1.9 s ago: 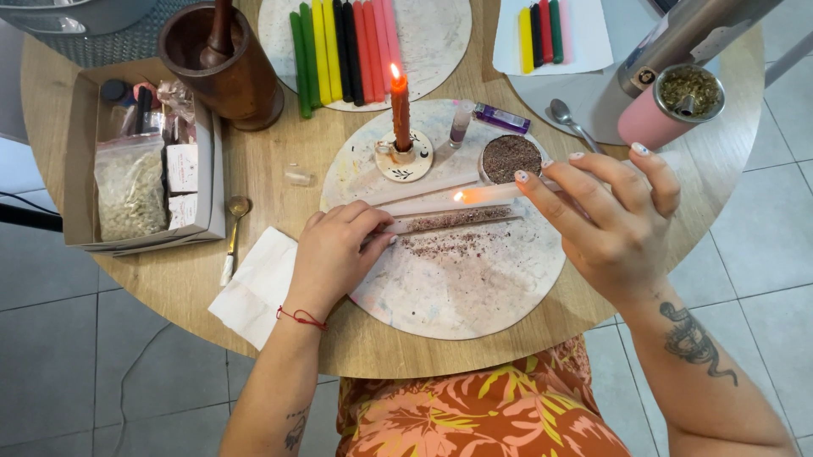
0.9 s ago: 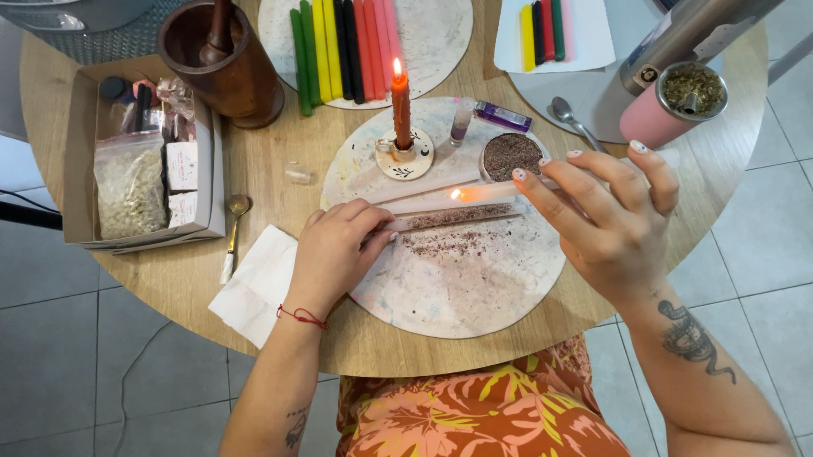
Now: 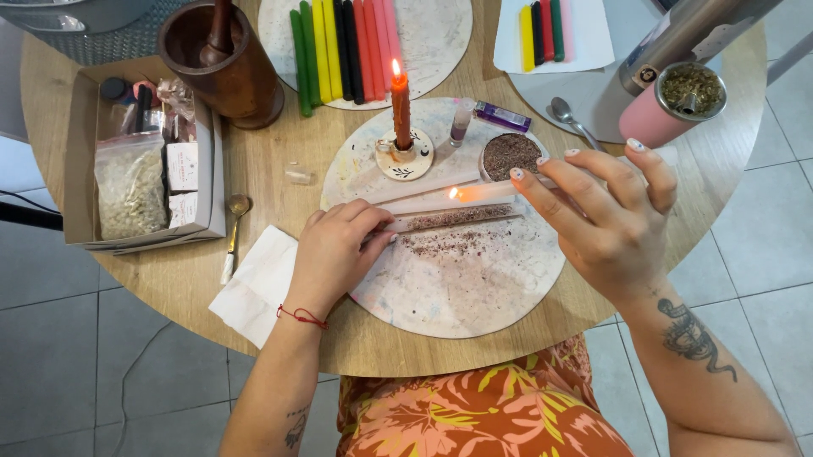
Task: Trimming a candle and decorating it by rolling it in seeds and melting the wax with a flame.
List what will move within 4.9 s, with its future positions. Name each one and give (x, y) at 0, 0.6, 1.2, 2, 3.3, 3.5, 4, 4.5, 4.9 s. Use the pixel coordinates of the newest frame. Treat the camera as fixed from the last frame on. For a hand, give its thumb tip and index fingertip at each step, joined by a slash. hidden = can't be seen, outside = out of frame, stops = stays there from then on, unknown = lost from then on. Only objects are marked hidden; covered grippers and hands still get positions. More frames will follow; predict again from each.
plain white taper candle: (555, 179) (552, 178) (555, 177) (553, 176) (543, 175) stops
right hand: (550, 172)/(521, 176) (543, 170)/(517, 176) (545, 174)/(515, 176) (543, 172)/(511, 174) (524, 170)/(501, 176) (525, 169)/(498, 175) (525, 169)/(499, 175) (521, 171)/(494, 175) (519, 171)/(495, 177)

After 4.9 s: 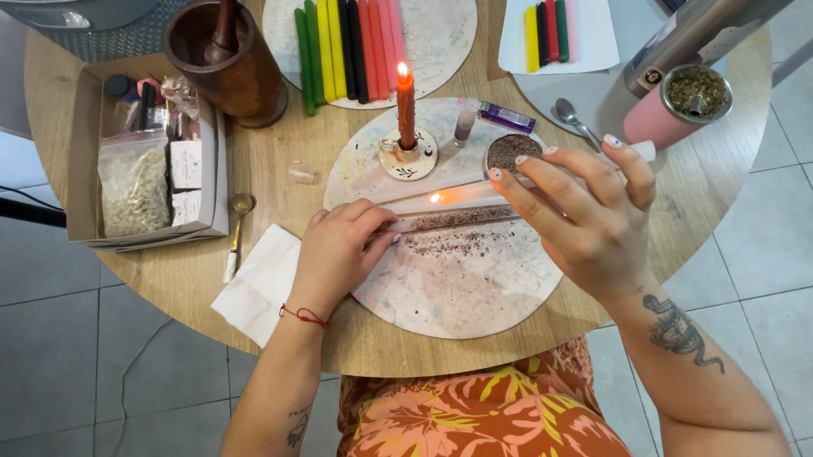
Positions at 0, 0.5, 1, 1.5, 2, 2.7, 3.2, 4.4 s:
plain white taper candle: (544, 175) (541, 175) (539, 175) (532, 176) (531, 176) (527, 176) (523, 174) (517, 174)
right hand: (525, 171)/(501, 177) (518, 173)/(496, 175) (514, 171)/(494, 175) (511, 173)/(488, 175) (507, 173)/(487, 176) (503, 174)/(482, 175) (498, 175)/(480, 176) (494, 174)/(473, 176)

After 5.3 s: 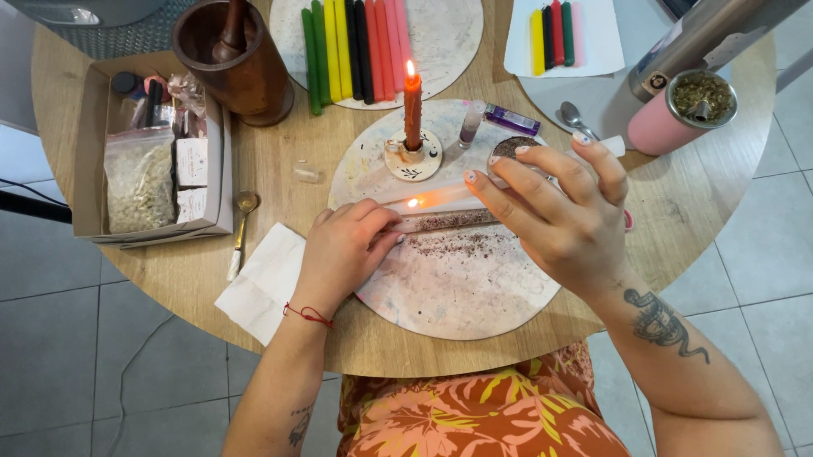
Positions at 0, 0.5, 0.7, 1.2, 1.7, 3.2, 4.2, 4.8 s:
plain white taper candle: (518, 176) (523, 174) (526, 173) (527, 173) (516, 175) (567, 180) (604, 185) (589, 190)
right hand: (489, 174)/(475, 179) (491, 174)/(480, 177) (498, 171)/(486, 177) (496, 173)/(483, 177) (486, 172)/(475, 178) (574, 171)/(537, 172) (629, 174)/(584, 174) (605, 198)/(596, 176)

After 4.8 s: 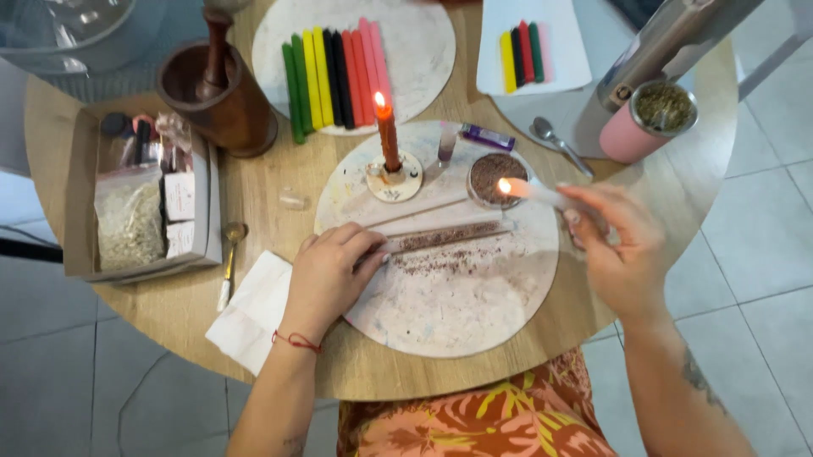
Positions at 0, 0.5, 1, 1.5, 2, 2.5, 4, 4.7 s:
plain white taper candle: (559, 202) (556, 299) (565, 220) (552, 217) (559, 241) stops
seed-coated white candle: (440, 237) (439, 236) (443, 240) (441, 240) (445, 239) (446, 241) (423, 251) (424, 250)
right hand: (574, 208)/(563, 188) (565, 305)/(544, 287) (562, 232)/(570, 212) (536, 235)/(542, 217) (513, 237)/(513, 226) (511, 180)/(509, 166) (404, 246)/(409, 239) (406, 244)/(412, 237)

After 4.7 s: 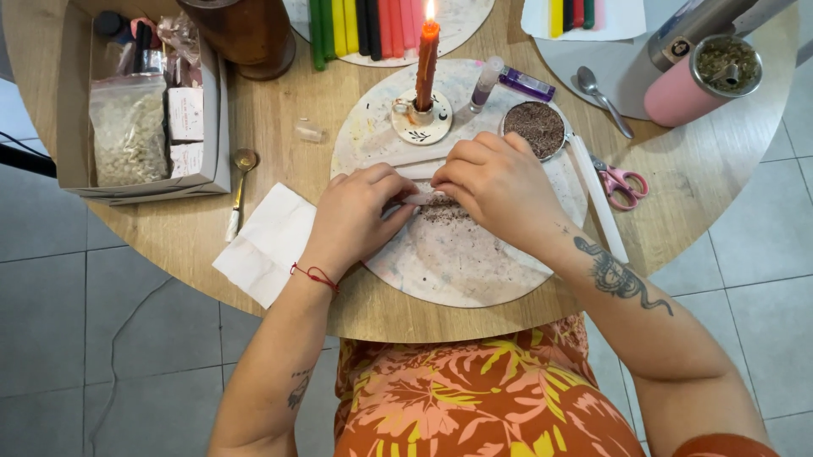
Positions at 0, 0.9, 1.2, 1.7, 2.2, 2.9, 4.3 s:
right hand: (437, 187)/(443, 181) (449, 183)/(455, 181) (450, 185)/(454, 181) (452, 184)/(458, 180) (461, 184)/(467, 182) (469, 182)/(475, 182) (483, 186)/(489, 185)

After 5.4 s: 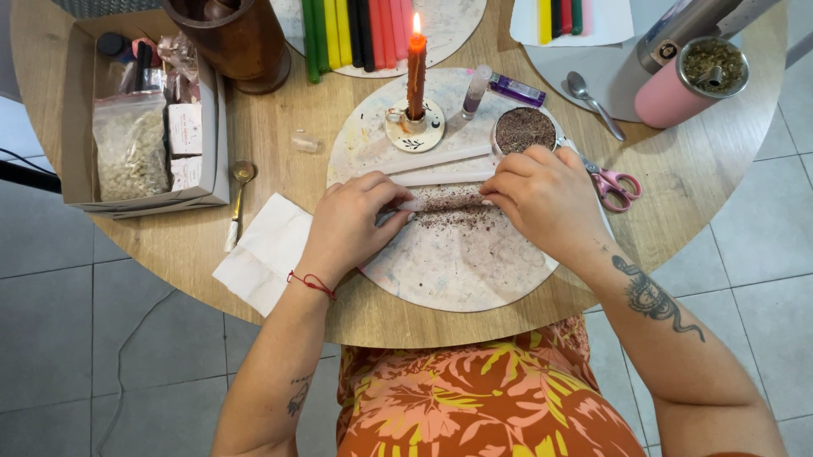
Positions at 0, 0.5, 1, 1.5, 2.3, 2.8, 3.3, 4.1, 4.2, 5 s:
right hand: (489, 196)/(490, 193) (548, 129)/(549, 124) (531, 127)/(534, 129) (490, 188)/(492, 186) (506, 186)/(509, 186) (517, 187)/(520, 184) (521, 186)/(525, 184) (530, 188)/(531, 183) (530, 187)/(533, 184) (534, 139)/(534, 130)

